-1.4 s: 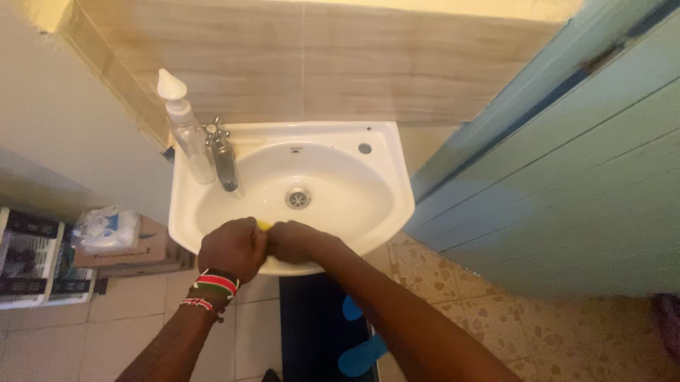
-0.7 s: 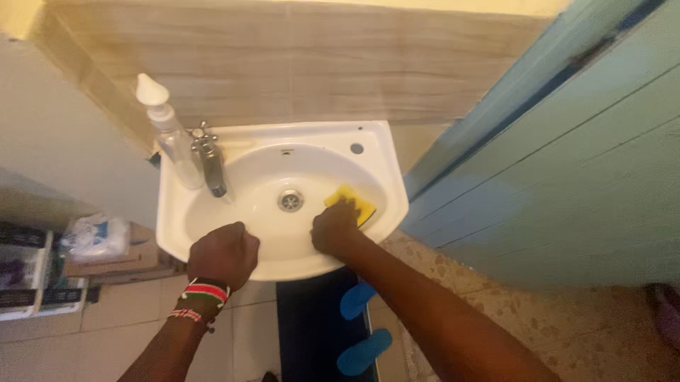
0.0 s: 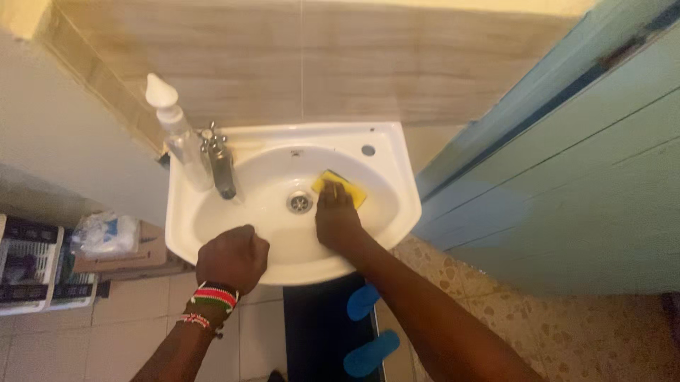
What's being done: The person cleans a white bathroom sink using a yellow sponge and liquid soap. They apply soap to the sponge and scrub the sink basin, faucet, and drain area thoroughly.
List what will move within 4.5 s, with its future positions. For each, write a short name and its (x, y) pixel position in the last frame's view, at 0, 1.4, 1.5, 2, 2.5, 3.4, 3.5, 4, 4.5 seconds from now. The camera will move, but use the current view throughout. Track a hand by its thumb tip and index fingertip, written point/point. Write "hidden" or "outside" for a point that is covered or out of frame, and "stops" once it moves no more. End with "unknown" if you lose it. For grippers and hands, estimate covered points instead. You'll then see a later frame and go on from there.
yellow sponge: (340, 190) (338, 189) (315, 185) (272, 246) (292, 227) (323, 197) (323, 197) (327, 211) (329, 224)
left hand: (259, 236)/(248, 248) (260, 238)/(252, 249) (261, 238)/(251, 251) (253, 234)/(250, 228) (254, 229)/(253, 218) (236, 245)/(234, 237) stops
right hand: (323, 215)/(328, 191) (326, 217)/(322, 195) (310, 219)/(301, 194) (263, 256)/(255, 248) (260, 257)/(256, 256) (313, 222)/(308, 200) (313, 222)/(310, 202) (306, 230)/(309, 207) (325, 234)/(333, 221)

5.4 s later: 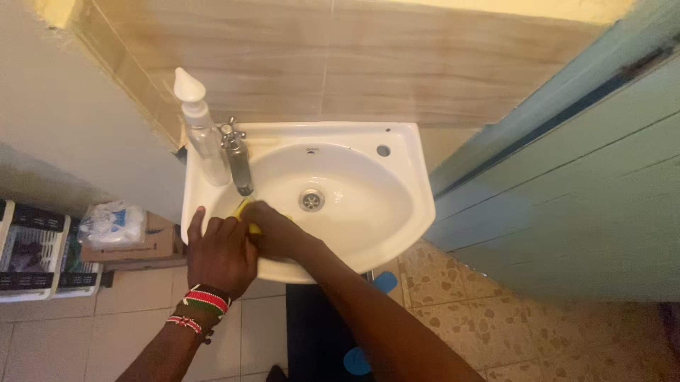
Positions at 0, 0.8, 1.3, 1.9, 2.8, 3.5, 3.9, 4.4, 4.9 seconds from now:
yellow sponge: (248, 216) (258, 206) (260, 207) (240, 213) (278, 252) (276, 255) (275, 257) (274, 261) (374, 191)
left hand: (250, 240)/(247, 225) (253, 245)/(249, 238) (251, 248)/(245, 244) (251, 245)/(247, 239) (249, 245)/(242, 232) (246, 242)/(243, 241) stops
right hand: (248, 240)/(242, 224) (261, 214)/(259, 200) (260, 194)/(259, 196) (246, 203)/(246, 203) (260, 249)/(261, 241) (257, 261)/(252, 250) (289, 272)/(281, 260) (283, 272)/(274, 260) (366, 213)/(369, 209)

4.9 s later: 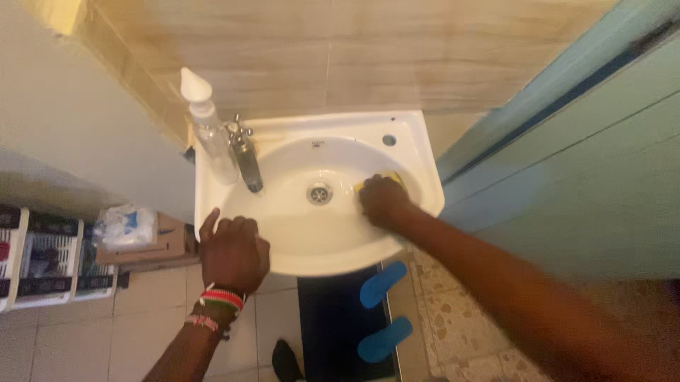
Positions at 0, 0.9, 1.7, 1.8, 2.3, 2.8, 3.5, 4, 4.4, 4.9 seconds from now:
yellow sponge: (377, 186) (349, 202) (332, 195) (333, 195) (333, 186) (331, 184) (334, 182) (255, 211) (314, 172) (305, 168)
right hand: (370, 208)/(374, 204) (348, 227)/(341, 215) (334, 221)/(336, 212) (335, 223)/(336, 212) (333, 216)/(334, 204) (329, 211)/(333, 201) (338, 214)/(332, 183) (257, 214)/(259, 202) (328, 159)/(327, 164) (318, 150)/(316, 156)

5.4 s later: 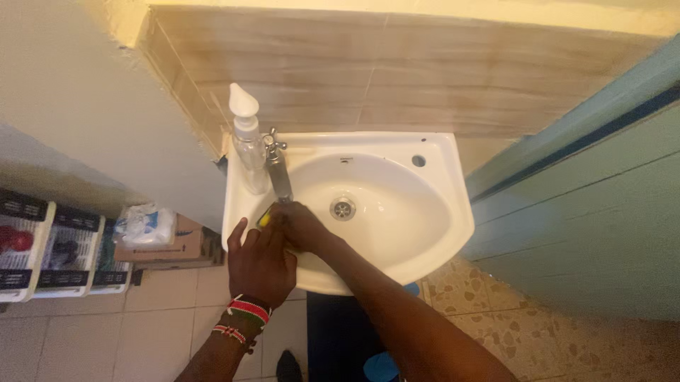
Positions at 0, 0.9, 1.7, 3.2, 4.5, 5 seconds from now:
yellow sponge: (269, 216) (287, 208) (304, 215) (324, 198) (334, 198) (323, 227)
left hand: (287, 250)/(279, 215) (283, 249)/(279, 245) stops
right hand: (271, 221)/(274, 222) (287, 216)/(288, 217) (302, 220)/(306, 220) (320, 200)/(320, 201) (329, 197)/(326, 197) (318, 236)/(319, 238)

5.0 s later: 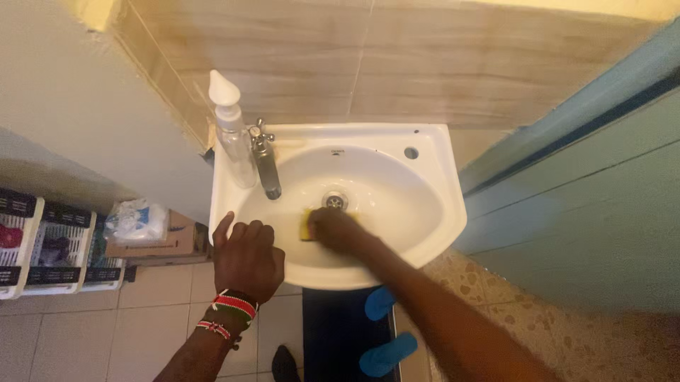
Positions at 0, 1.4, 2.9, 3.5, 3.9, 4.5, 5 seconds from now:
yellow sponge: (316, 224) (268, 215) (343, 242) (309, 257) (379, 200) (356, 195) (318, 190)
left hand: (273, 248)/(268, 247) (275, 245)/(272, 223) (274, 247)/(268, 244) stops
right hand: (310, 233)/(312, 235) (268, 232)/(271, 228) (336, 258)/(352, 245) (305, 259)/(318, 260) (355, 225)/(364, 200) (328, 230)/(336, 206) (294, 222)/(300, 187)

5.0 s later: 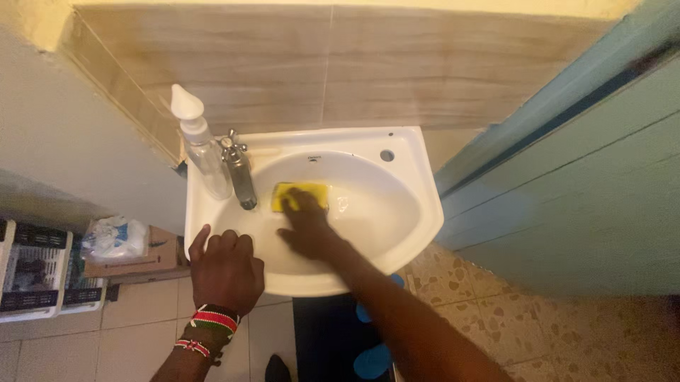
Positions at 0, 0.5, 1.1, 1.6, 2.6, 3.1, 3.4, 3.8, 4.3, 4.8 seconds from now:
yellow sponge: (300, 197) (260, 226) (292, 196) (262, 221) (327, 207) (324, 208) (328, 213) (280, 200) (288, 256) (356, 242)
left hand: (253, 257)/(248, 254) (253, 257)/(246, 238) (252, 258)/(246, 253) (254, 259)/(253, 242) (254, 258)/(248, 254) (249, 262)/(245, 259) (253, 260)/(247, 254) (253, 261)/(248, 255) (250, 260)/(245, 253) (246, 256)/(242, 252)
right hand: (276, 231)/(281, 195) (256, 257)/(239, 245) (290, 222)/(279, 195) (265, 251)/(248, 237) (333, 236)/(334, 228) (330, 237)/(331, 225) (333, 239)/(335, 235) (291, 232)/(278, 209) (298, 268)/(296, 269) (343, 262)/(355, 264)

